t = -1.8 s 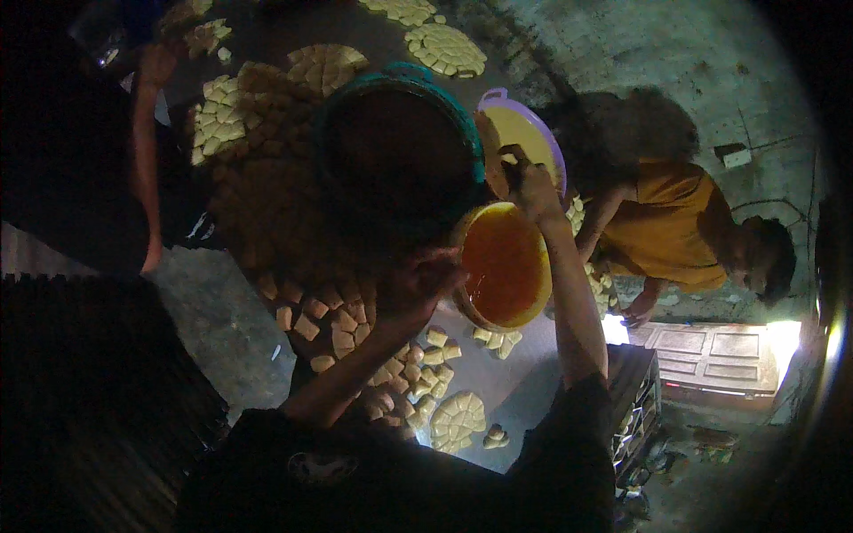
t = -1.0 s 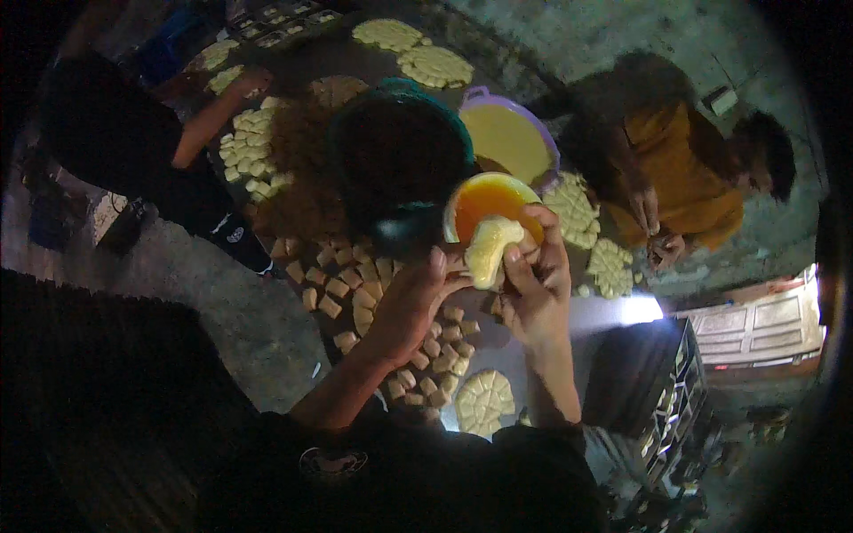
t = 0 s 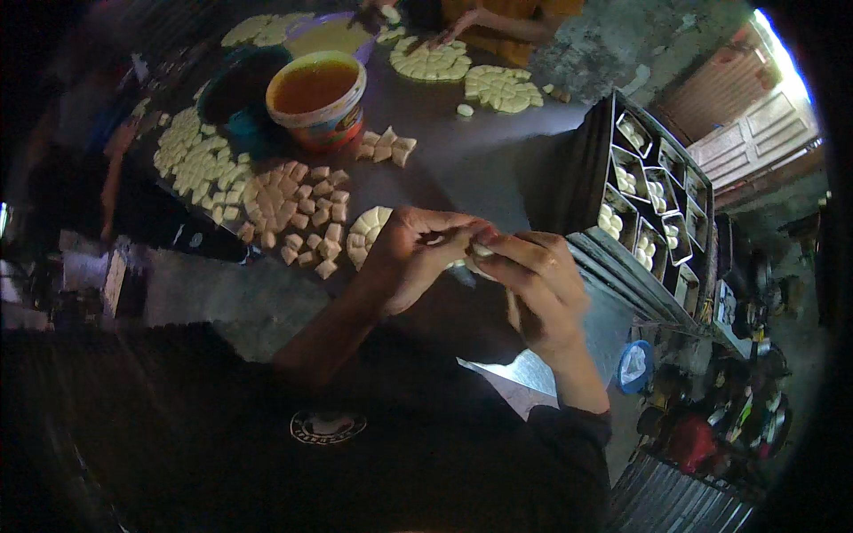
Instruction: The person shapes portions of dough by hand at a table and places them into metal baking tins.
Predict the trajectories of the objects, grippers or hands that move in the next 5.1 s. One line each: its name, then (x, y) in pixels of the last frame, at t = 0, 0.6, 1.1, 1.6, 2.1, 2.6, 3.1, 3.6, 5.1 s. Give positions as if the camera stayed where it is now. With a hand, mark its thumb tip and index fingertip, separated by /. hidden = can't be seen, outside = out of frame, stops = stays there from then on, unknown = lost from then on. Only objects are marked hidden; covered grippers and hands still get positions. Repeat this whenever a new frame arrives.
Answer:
pale dough piece: (478, 251) (412, 243) (426, 231) (462, 252) hidden hidden hidden hidden hidden
cluster of dough balls: (452, 261) (452, 261) (452, 261) (452, 261) (477, 260) (508, 260) (677, 294) hidden hidden
left hand: (471, 230)/(489, 226) (416, 231)/(434, 213) (432, 214)/(438, 200) (447, 273)/(458, 238) (427, 271)/(438, 234) (404, 228)/(396, 205) (410, 231)/(406, 208) (338, 235)/(335, 222) (299, 252)/(319, 210)
right hand: (489, 276)/(488, 257) (409, 278)/(418, 223) (417, 232)/(443, 200) (467, 255)/(467, 234) (464, 256)/(454, 239) (523, 232)/(481, 247) (693, 278)/(682, 281) (457, 171)/(451, 162) (292, 229)/(303, 174)

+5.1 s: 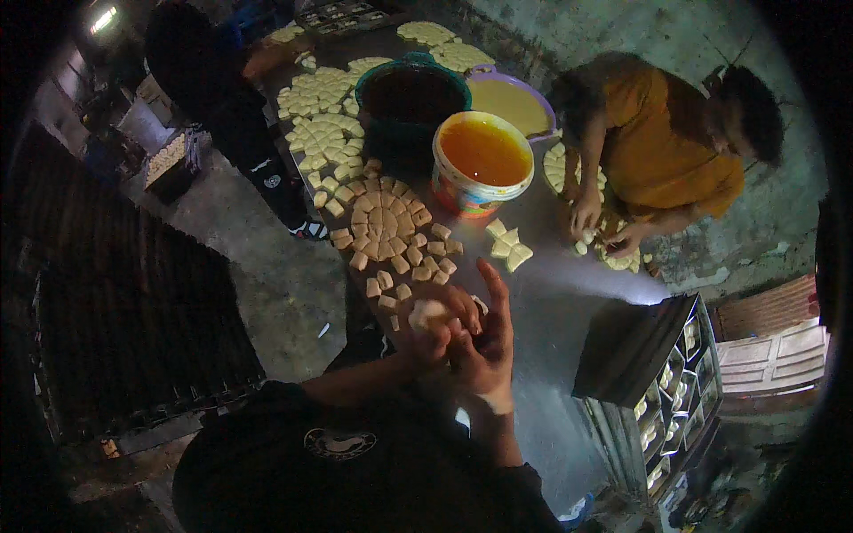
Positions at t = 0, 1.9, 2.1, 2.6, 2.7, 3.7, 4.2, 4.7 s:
pale dough piece: (428, 317) (522, 350) (525, 405) (515, 437) (515, 430) (492, 367) hidden hidden
left hand: (441, 341)/(467, 305) (510, 360)/(529, 326) (526, 383)/(541, 384) (510, 435)/(526, 432) (511, 428)/(527, 424) (473, 344)/(488, 320) (463, 339)/(488, 313) (475, 323)/(482, 298)
right hand: (452, 323)/(476, 268) (520, 369)/(528, 360) (521, 430)/(529, 409) (521, 435)/(543, 428) (520, 432)/(544, 423) (496, 379)/(504, 369) (478, 339)/(495, 338) (491, 335)/(502, 323)

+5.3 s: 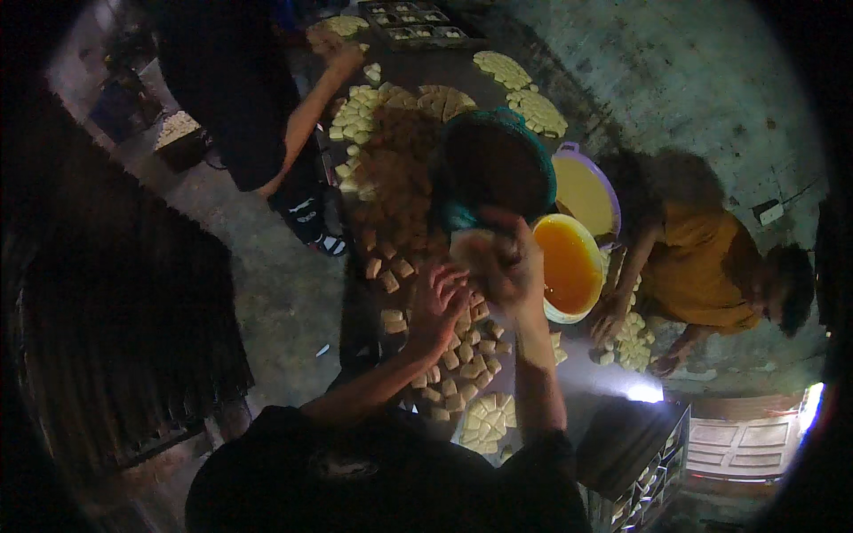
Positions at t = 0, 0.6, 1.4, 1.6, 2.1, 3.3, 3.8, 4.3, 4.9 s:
pale dough piece: (472, 248) (481, 203) (579, 467) (577, 506) outside (515, 454) hidden hidden hidden
pale dough piece: hidden hidden hidden hidden hidden hidden (548, 474) (579, 510) (529, 449)
left hand: (469, 284)/(451, 253) (433, 260)/(445, 259) (561, 466)/(579, 434) (571, 489)/(577, 481) outside (512, 418)/(537, 409) (503, 425)/(525, 413) (571, 505)/(580, 493) (520, 464)/(543, 437)
right hand: (476, 248)/(483, 213) (493, 191)/(488, 181) (560, 469)/(574, 464) (557, 506)/(572, 501) outside (514, 454)/(520, 449) (532, 469)/(543, 469) (562, 508)/(577, 491) (527, 444)/(557, 407)

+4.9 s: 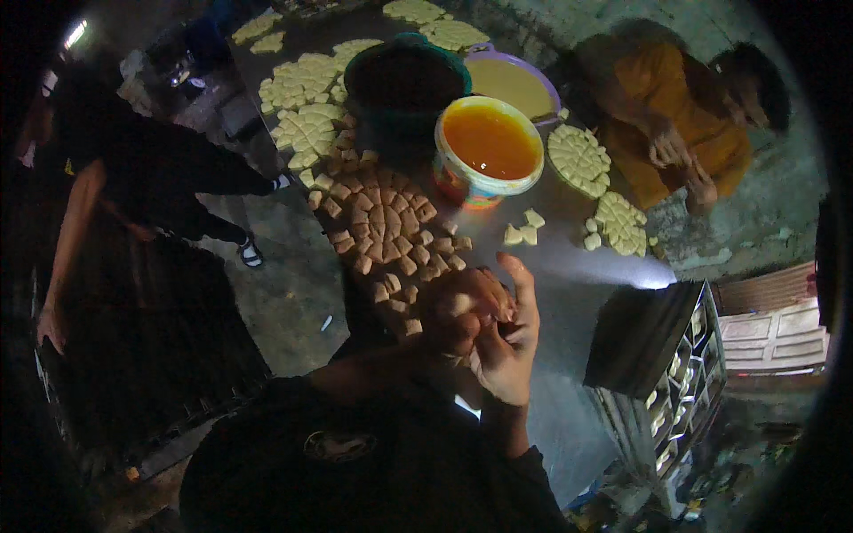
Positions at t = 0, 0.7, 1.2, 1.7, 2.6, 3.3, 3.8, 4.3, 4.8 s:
pale dough piece: (464, 306) (475, 129) (465, 194) (555, 345) (561, 441) (522, 363) hidden hidden hidden
pale dough piece: hidden hidden hidden hidden hidden hidden (486, 340) (529, 352) (571, 390)
left hand: (468, 336)/(489, 297) (411, 192)/(418, 189) (423, 177)/(464, 189) (540, 355)/(559, 315) (560, 412)/(570, 400) (497, 347)/(501, 342) (472, 300)/(483, 288) (509, 345)/(526, 320) (565, 394)/(571, 373)
right hand: (470, 307)/(500, 260) (478, 119)/(483, 107) (494, 204)/(496, 189) (552, 362)/(560, 357) (533, 447)/(563, 431) (506, 396)/(514, 399) (494, 327)/(509, 324) (533, 364)/(562, 359) (559, 397)/(579, 377)

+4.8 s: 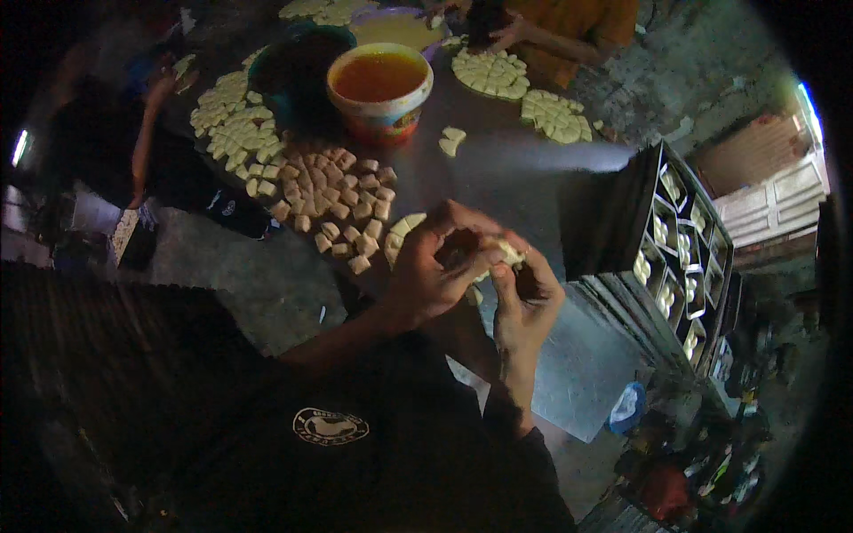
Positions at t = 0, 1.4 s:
pale dough piece: (503, 253) (380, 38)
left hand: (495, 258)/(490, 232) (296, 104)/(308, 100)
right hand: (492, 265)/(508, 238) (374, 17)/(384, 23)

